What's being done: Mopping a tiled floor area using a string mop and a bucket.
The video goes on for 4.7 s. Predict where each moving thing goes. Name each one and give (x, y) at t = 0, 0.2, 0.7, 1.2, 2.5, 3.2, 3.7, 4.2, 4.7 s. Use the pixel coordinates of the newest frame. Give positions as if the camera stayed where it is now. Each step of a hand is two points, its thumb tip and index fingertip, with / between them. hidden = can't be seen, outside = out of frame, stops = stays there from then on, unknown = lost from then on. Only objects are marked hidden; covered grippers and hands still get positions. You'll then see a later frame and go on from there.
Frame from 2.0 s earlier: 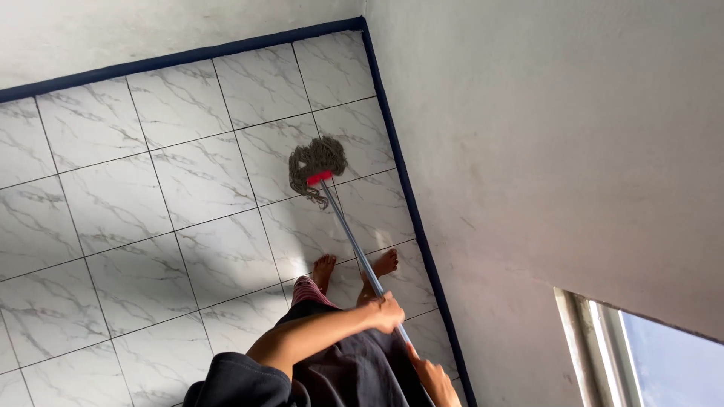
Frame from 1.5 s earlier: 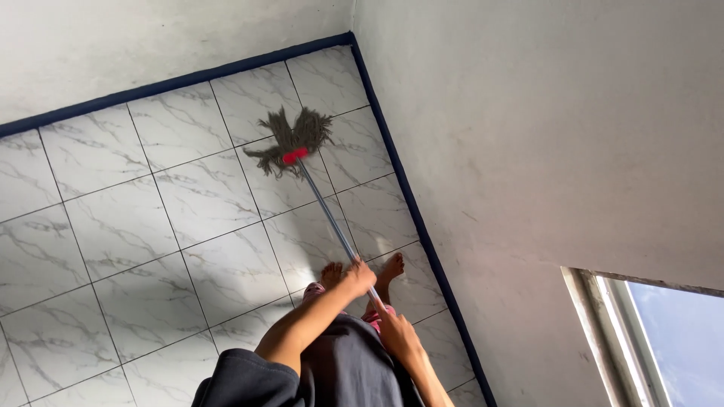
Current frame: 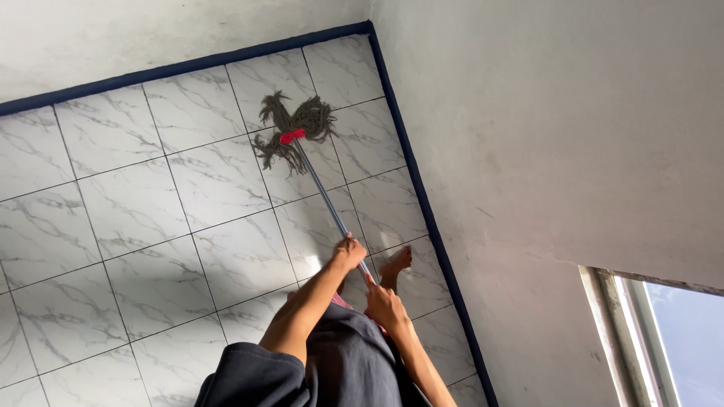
string mop with grey handle and red clamp: (318, 183) (331, 214) (311, 182) (322, 220) (288, 181) (281, 203) (287, 249) (256, 207) (267, 252)
left hand: (359, 250)/(358, 248) (376, 311)/(375, 311) (359, 258)/(359, 260) (371, 312)/(372, 308) (332, 248)/(333, 253) (316, 281)/(320, 273) (325, 360)/(327, 358) (295, 286)/(303, 277) (299, 357)/(301, 353)
right hand: (370, 294)/(367, 272) (398, 352)/(390, 323) (377, 289)/(373, 270) (392, 344)/(390, 320) (338, 289)/(337, 270) (319, 324)/(321, 298) outside/(331, 383) (280, 335)/(283, 309) outside/(305, 381)

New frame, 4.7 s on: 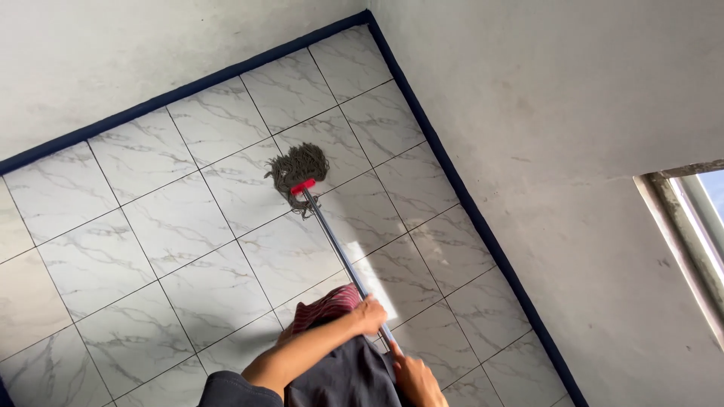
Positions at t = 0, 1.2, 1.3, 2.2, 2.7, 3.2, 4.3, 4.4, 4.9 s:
string mop with grey handle and red clamp: (327, 230) (299, 202) (307, 214) (283, 215) (249, 199) (43, 144) (376, 39) (389, 35) (322, 53)
left hand: (375, 324)/(375, 321) (342, 268)/(344, 269) (356, 295)/(353, 293) (320, 239)/(318, 238) (280, 205)/(272, 216) (156, 173)/(158, 181) (406, 98)/(400, 102) (420, 94)/(411, 96) (360, 108)/(352, 111)
right hand: (395, 365)/(392, 339) (351, 309)/(349, 287) (364, 336)/(362, 307) (359, 318)/(358, 332) (272, 269)/(266, 259) outside/(66, 175) (405, 7)/(406, 18) (420, 6)/(420, 19) (378, 1)/(387, 26)

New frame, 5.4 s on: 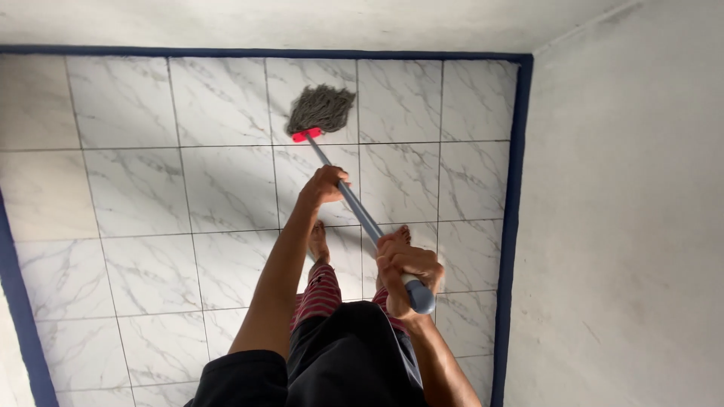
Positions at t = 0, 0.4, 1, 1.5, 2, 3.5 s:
string mop with grey handle and red clamp: (344, 189) (272, 188) (482, 144) (562, 188) (462, 182) (507, 211)
left hand: (351, 187)/(342, 188) (305, 198)/(298, 203) (467, 171)/(460, 175) (540, 234)/(531, 227) (445, 215)/(450, 213) (489, 236)/(487, 237)
right hand: (380, 258)/(390, 291) (359, 257)/(381, 272) (595, 252)/(592, 278) (656, 290)/(639, 312) (598, 292)/(598, 320) (618, 328)/(617, 356)

